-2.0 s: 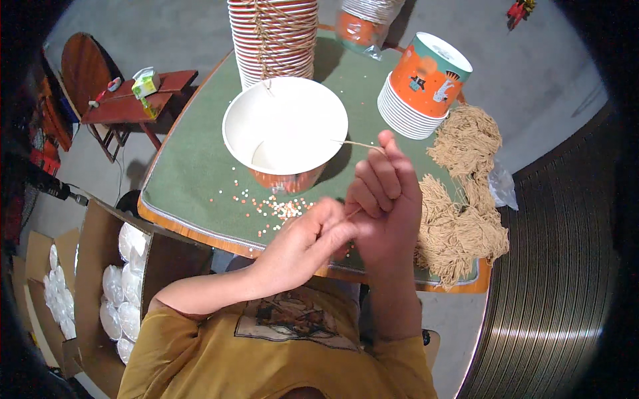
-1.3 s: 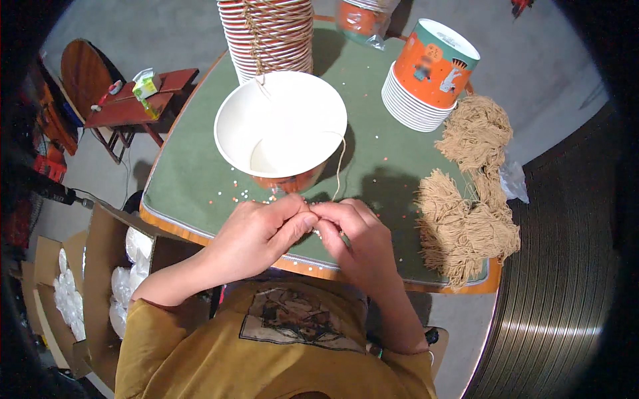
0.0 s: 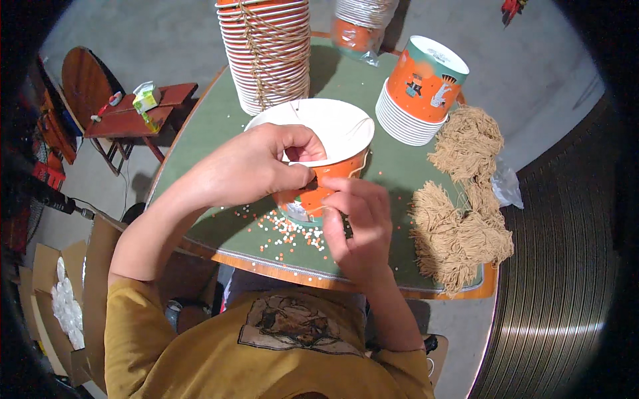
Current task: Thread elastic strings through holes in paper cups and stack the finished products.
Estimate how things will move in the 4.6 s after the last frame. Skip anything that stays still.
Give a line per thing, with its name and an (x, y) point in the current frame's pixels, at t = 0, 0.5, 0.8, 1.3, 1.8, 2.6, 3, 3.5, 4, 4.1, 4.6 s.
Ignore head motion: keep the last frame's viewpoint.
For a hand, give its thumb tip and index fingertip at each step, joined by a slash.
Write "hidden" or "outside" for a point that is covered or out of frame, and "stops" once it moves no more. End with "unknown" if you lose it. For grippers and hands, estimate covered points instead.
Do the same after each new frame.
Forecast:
orange Halloween paper cup: (316, 160) (315, 159) (315, 160) (310, 152) (306, 146) (314, 141) (313, 142) (317, 136) (314, 139) (315, 137) (320, 139)
tan elastic string: (355, 172) (342, 188) (338, 187) (338, 185) (360, 178) (364, 159) (360, 156) (383, 150) (386, 148) (386, 148) (377, 168)
left hand: (307, 181)/(313, 172) (312, 183)/(316, 171) (310, 189)/(324, 166) (316, 198)/(334, 166) (340, 189)/(345, 187) (357, 154)/(352, 159) (364, 177)/(361, 180) (371, 155)/(367, 158) (379, 161)/(376, 173) (379, 159)/(376, 171) (378, 156)/(376, 164)
right hand: (328, 212)/(328, 201) (340, 200)/(346, 199) (340, 193)/(346, 199) (337, 190)/(344, 197) (347, 194)/(350, 197) (365, 169)/(367, 171) (364, 166)/(363, 165) (394, 153)/(395, 134) (391, 153)/(395, 140) (390, 166)/(398, 151) (369, 178)/(378, 165)

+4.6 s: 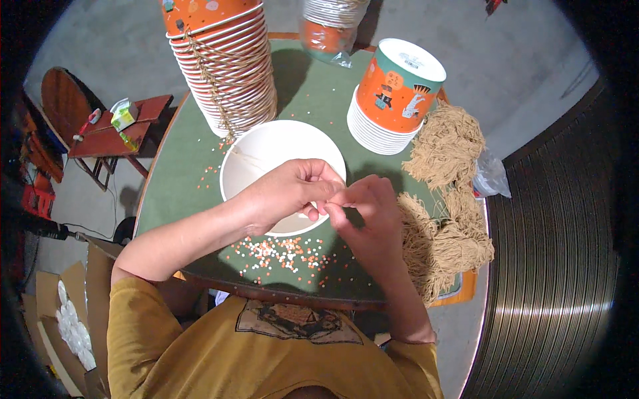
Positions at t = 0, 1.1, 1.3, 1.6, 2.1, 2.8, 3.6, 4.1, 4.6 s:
left hand: (340, 187)/(340, 194) (323, 196)/(326, 186) (325, 191)/(325, 185) (325, 188)/(328, 183) (330, 194)/(327, 191) (321, 193)/(318, 188) (328, 199)/(328, 182) (329, 196)/(329, 178) (330, 199)/(331, 184)
right hand: (332, 209)/(340, 198) (337, 196)/(347, 197) (336, 197)/(346, 198) (339, 198)/(346, 199) (339, 194)/(343, 195) (332, 200)/(341, 200) (338, 196)/(342, 192) (336, 204)/(344, 195) (341, 204)/(347, 198)

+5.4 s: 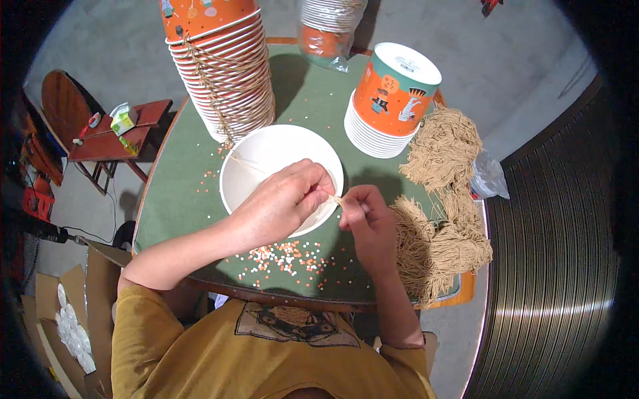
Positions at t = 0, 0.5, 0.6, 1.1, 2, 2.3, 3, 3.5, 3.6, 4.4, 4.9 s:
orange Halloween paper cup: (279, 174) (280, 172) (278, 173) (276, 173) (300, 167) (306, 167) (295, 168) (303, 166) (308, 162) (250, 96) hidden
tan elastic string: (335, 199) (337, 208) (333, 214) (324, 223) (316, 218) (326, 205) (312, 212) (299, 209) (300, 203) (251, 86) outside
left hand: (324, 195)/(321, 192) (321, 197)/(318, 193) (323, 201)/(319, 196) (278, 241)/(291, 219) (278, 218)/(290, 226) (275, 206)/(285, 215) (269, 205)/(274, 210) (259, 190)/(250, 189) (259, 186)/(250, 187) (222, 152)/(195, 70) unknown
right hand: (347, 200)/(345, 200) (344, 213)/(345, 213) (337, 223)/(341, 221) (332, 241)/(338, 236) (298, 260)/(292, 254) (290, 242)/(293, 231) (283, 250)/(284, 247) (280, 247)/(280, 241) (279, 243)/(278, 237) (370, 35)/(357, 38) unknown

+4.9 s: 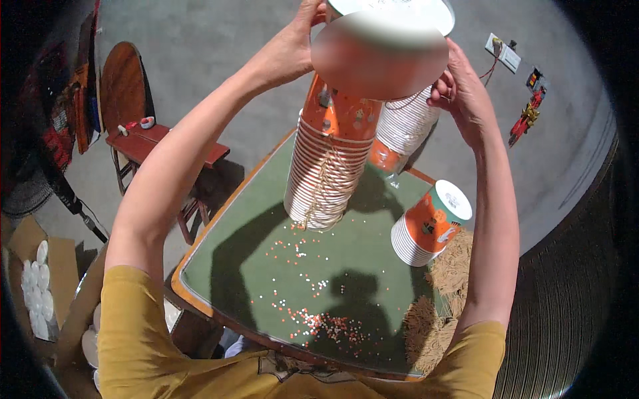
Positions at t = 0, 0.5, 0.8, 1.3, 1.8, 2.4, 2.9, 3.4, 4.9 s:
orange Halloween paper cup: (381, 48) (363, 42) (356, 60) (348, 89) (340, 107) stops
tan elastic string: (403, 105) (369, 97) (352, 106) (345, 133) hidden hidden hidden hidden hidden
orange Halloween paper cup: (436, 216) (436, 216) (436, 216) (436, 216) (433, 216) (452, 207) (488, 211) (454, 263) (374, 256)
left hand: (353, 62)/outside (339, 34)/(325, 11) (323, 49)/(321, 32) (313, 76)/(315, 65) (291, 162)/(294, 155) (404, 247)/(399, 227) (439, 218)/(439, 209) (420, 255)/(426, 248) (364, 290)/(373, 283)
right hand: (448, 50)/(433, 42) (404, 61)/(399, 58) (391, 87)/(395, 74) (376, 126)/(384, 104) (437, 196)/(440, 184) (468, 194)/(474, 192) (512, 237)/(517, 235) (439, 313)/(448, 311) (437, 320)/(439, 320)

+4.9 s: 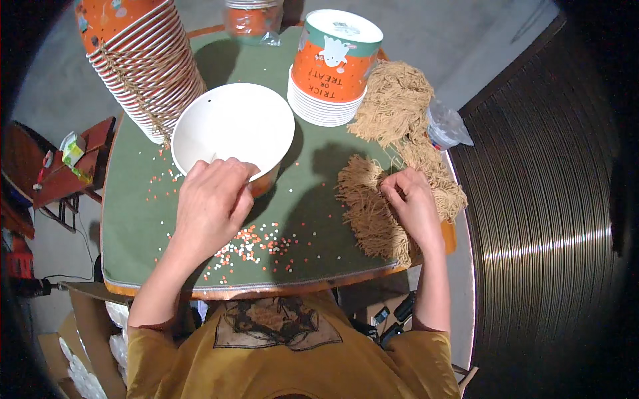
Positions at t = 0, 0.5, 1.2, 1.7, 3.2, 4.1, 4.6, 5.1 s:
tan elastic string: hidden hidden (319, 176) (302, 196) (284, 177) (282, 175) (275, 149) (290, 148)
left hand: (242, 190)/(248, 175) (244, 188)/(248, 178) (249, 189)/(255, 170) (285, 218)/(279, 211) (252, 188)/(252, 173) (268, 167)/(259, 169) (269, 143)/(267, 141) (280, 162)/(276, 161)
right hand: (390, 187)/(393, 186) (386, 187)/(393, 192) (329, 165)/(333, 158) (315, 186)/(315, 178) (289, 188)/(297, 186) (278, 181)/(286, 180) (272, 158)/(277, 156) (300, 124)/(295, 130)

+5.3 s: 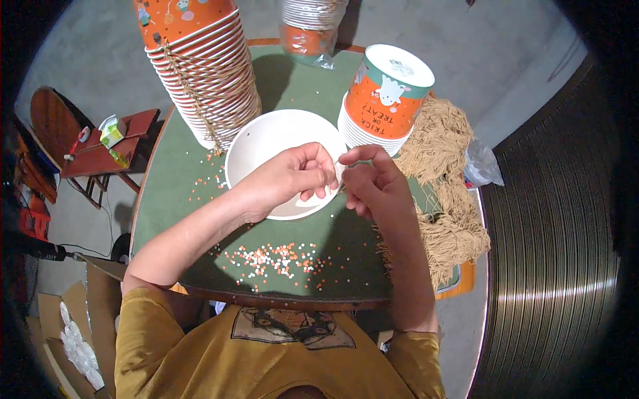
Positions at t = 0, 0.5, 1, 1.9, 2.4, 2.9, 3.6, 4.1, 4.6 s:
left hand: (333, 176)/(330, 178) (343, 192)/(338, 200) (345, 188)/(343, 197) (331, 187)/(338, 182) (334, 187)/(338, 175) (328, 190)/(333, 177) (340, 189)/(338, 188) (344, 189)/(344, 179) (339, 191)/(337, 192)
right hand: (346, 168)/(345, 161) (354, 154)/(350, 153) (353, 193)/(358, 185) (361, 199)/(357, 185) (343, 198)/(349, 185) (340, 191)/(343, 187) stops

